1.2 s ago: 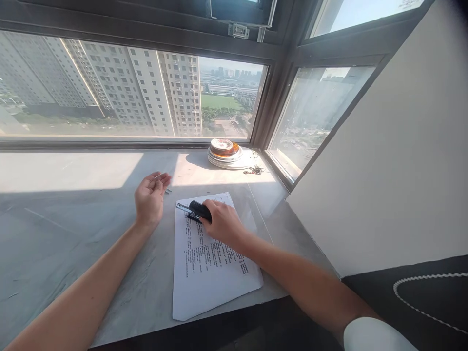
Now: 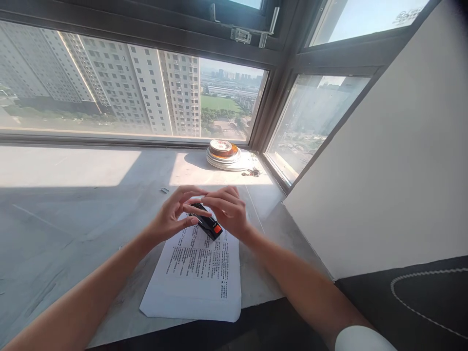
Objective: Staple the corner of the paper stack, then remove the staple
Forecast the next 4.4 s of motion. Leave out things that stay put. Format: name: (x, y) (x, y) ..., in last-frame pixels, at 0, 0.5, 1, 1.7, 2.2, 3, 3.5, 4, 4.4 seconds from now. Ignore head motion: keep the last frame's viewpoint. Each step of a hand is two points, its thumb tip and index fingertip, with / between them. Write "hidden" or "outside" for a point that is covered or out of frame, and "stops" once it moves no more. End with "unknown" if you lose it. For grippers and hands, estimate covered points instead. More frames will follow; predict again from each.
black stapler with orange button: (208, 221) (206, 218) (200, 214) (202, 208) (203, 210) stops
short strip of metal staples: (165, 190) (165, 192) (169, 186) (175, 188) hidden hidden hidden hidden hidden
left hand: (201, 218)/(200, 194) (163, 194)/(170, 192) (174, 188)/(174, 187) (179, 189)/(187, 187) (190, 205)/(193, 200) (190, 209)/(191, 207) stops
right hand: (207, 198)/(199, 200) (247, 183)/(246, 182) (195, 225)/(199, 215) (201, 214)/(203, 210) stops

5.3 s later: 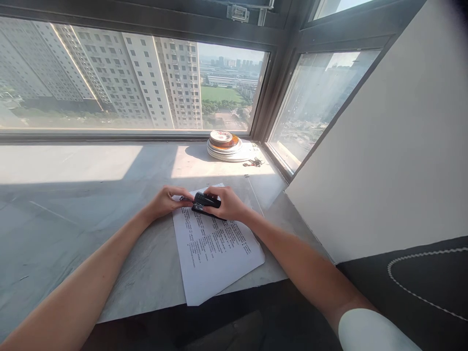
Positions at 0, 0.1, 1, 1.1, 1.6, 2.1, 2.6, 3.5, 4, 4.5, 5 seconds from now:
black stapler with orange button: (208, 204) (207, 204) (216, 200) (213, 203) (217, 193) (233, 175) (224, 187) (223, 193) stops
stack of printed white paper: (214, 244) (214, 244) (214, 244) (214, 244) (214, 244) (188, 262) (194, 258) (197, 257) stops
left hand: (194, 204)/(194, 201) (194, 205)/(195, 203) (193, 205)/(196, 195) (196, 213)/(199, 193) (193, 190)/(194, 189) (198, 202)/(202, 201) (196, 205)/(210, 206) (197, 204)/(212, 206) (201, 205)/(214, 209) stops
right hand: (203, 210)/(205, 202) (203, 210)/(205, 203) (213, 206)/(208, 196) (209, 212)/(205, 201) (210, 195)/(211, 185) (231, 174)/(229, 170) (219, 181)/(221, 185) (216, 189)/(221, 198) (216, 189)/(217, 199) (216, 191)/(218, 200) (216, 194)/(219, 201)

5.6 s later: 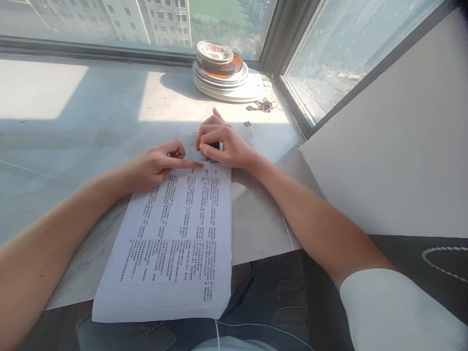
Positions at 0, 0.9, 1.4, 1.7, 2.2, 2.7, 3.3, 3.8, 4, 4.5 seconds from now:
right hand: (204, 147)/(209, 158) (205, 148)/(201, 158) (206, 152)/(201, 160) (204, 154)/(202, 162) (206, 140)/(196, 148) (206, 124)/(205, 128) (193, 136)/(195, 140) (196, 144)/(194, 139) stops

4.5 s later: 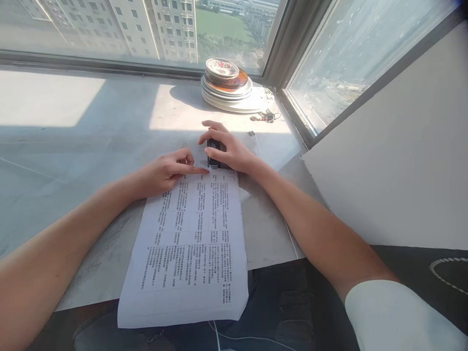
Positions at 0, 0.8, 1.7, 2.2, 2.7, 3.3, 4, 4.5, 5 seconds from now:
black stapler with orange button: (214, 152) (214, 152) (214, 152) (212, 147) (218, 151) (218, 149) (220, 147) stops
stack of printed white paper: (189, 244) (190, 245) (189, 244) (191, 244) (188, 245) (183, 249) (179, 248) (177, 245) (179, 243)
left hand: (190, 172)/(208, 174) (190, 172)/(209, 174) (190, 172)/(208, 174) (187, 172)/(207, 174) (186, 172)/(208, 175) (188, 178)/(216, 180) (196, 179)/(212, 181) (204, 189)/(219, 189) (200, 175)/(198, 167)
right hand: (205, 152)/(200, 147) (204, 152)/(200, 147) (205, 153)/(200, 147) (205, 162)/(201, 161) (216, 135)/(215, 141) (222, 128)/(226, 140) (226, 126)/(229, 139) (227, 126)/(229, 139) (225, 123)/(224, 138)

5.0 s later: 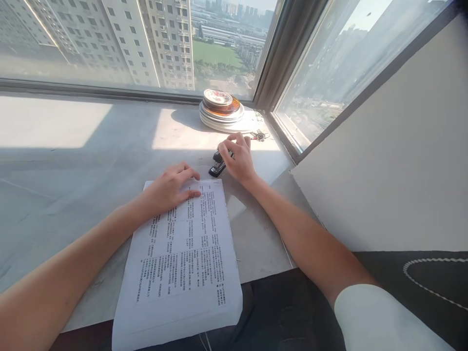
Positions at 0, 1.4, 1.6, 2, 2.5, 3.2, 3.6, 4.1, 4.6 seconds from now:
black stapler with orange button: (219, 163) (210, 162) stops
stack of printed white paper: (180, 257) (204, 255) (198, 255) (197, 251) (194, 255) stops
left hand: (199, 190)/(198, 183) (198, 182)/(200, 179) stops
right hand: (222, 144)/(221, 157) (215, 179)/(228, 171) (215, 179)/(228, 172) (222, 145)/(238, 159) (203, 153)/(197, 145) (199, 159)/(196, 149) stops

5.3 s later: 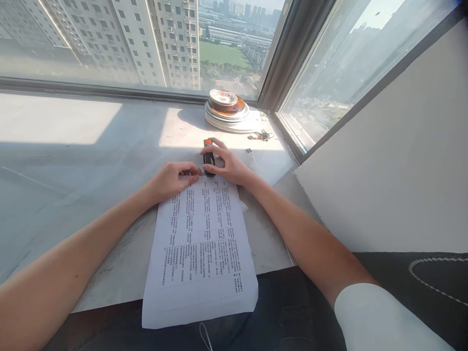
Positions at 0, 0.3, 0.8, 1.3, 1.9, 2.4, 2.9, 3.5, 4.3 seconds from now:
black stapler with orange button: (209, 159) (216, 162) (224, 156) (233, 147) (213, 186) (233, 188) (171, 199) stops
stack of printed white paper: (200, 248) (202, 246) (198, 245) (204, 228) (215, 238) (239, 232) (181, 236) stops
left hand: (200, 177)/(202, 177) (200, 178)/(203, 178) (197, 178)/(202, 178) (207, 190)/(203, 171) (192, 174)/(200, 172) (179, 171)/(190, 167) (165, 169)/(176, 167) (118, 166)/(130, 162) (60, 193)/(74, 187)
right hand: (202, 166)/(201, 156) (213, 147)/(213, 151) (226, 160)/(228, 153) (232, 154)/(239, 152) (215, 193)/(219, 193) (236, 192)/(239, 192) (229, 167)/(239, 152) (176, 164)/(196, 150) (176, 171)/(188, 148)

